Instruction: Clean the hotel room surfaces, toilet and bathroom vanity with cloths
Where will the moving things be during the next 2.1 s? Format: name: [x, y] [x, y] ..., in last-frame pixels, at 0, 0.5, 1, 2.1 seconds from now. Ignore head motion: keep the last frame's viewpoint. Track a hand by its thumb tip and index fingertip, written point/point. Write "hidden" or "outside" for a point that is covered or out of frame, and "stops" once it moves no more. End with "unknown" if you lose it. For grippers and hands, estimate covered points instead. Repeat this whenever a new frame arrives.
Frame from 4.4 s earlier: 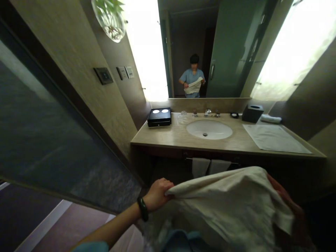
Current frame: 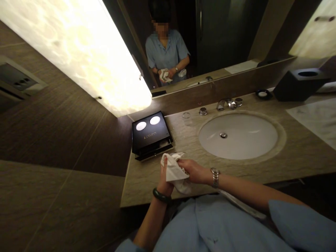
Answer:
white cleaning cloth: [176, 172] [185, 194] [177, 163] [181, 188]
clear drinking glass: [170, 168] [178, 178] hidden [169, 157]
left hand: [169, 155]/[172, 156] [186, 181]/[185, 168] unknown
right hand: [182, 178]/[175, 174] [186, 196]/[180, 192] [176, 163]/[174, 159] [174, 175]/[168, 174]

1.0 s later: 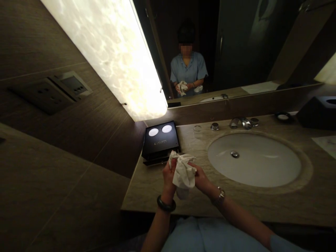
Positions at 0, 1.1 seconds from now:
white cleaning cloth: [183, 174] [184, 200]
right hand: [182, 174]/[181, 169] [179, 185]/[173, 183]

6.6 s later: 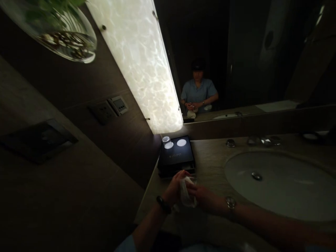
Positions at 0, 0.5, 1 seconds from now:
white cleaning cloth: [188, 195] [188, 206] [188, 196]
clear drinking glass: [186, 183] [186, 179] [188, 176]
left hand: [186, 169]/[189, 176] [183, 169]/[187, 171] [184, 170]/[186, 169]

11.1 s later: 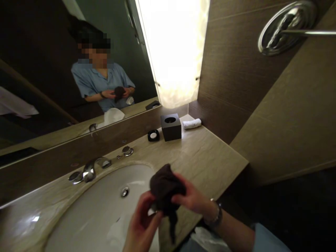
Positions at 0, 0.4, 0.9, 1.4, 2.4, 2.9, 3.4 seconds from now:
dark brown cloth: [167, 189] [211, 145] [182, 170] stops
white paper tissue: hidden hidden hidden hidden [168, 113] [165, 100] [174, 136]
left hand: [157, 214]/[151, 198] [162, 149]/[157, 146] [162, 125]/[160, 124] [165, 126]/[163, 125] [164, 107]/[161, 109] [154, 87]/[149, 94] [156, 121]/[152, 127]
right hand: [178, 197]/[169, 172] [201, 144]/[203, 136] [177, 140]/[172, 140] unknown

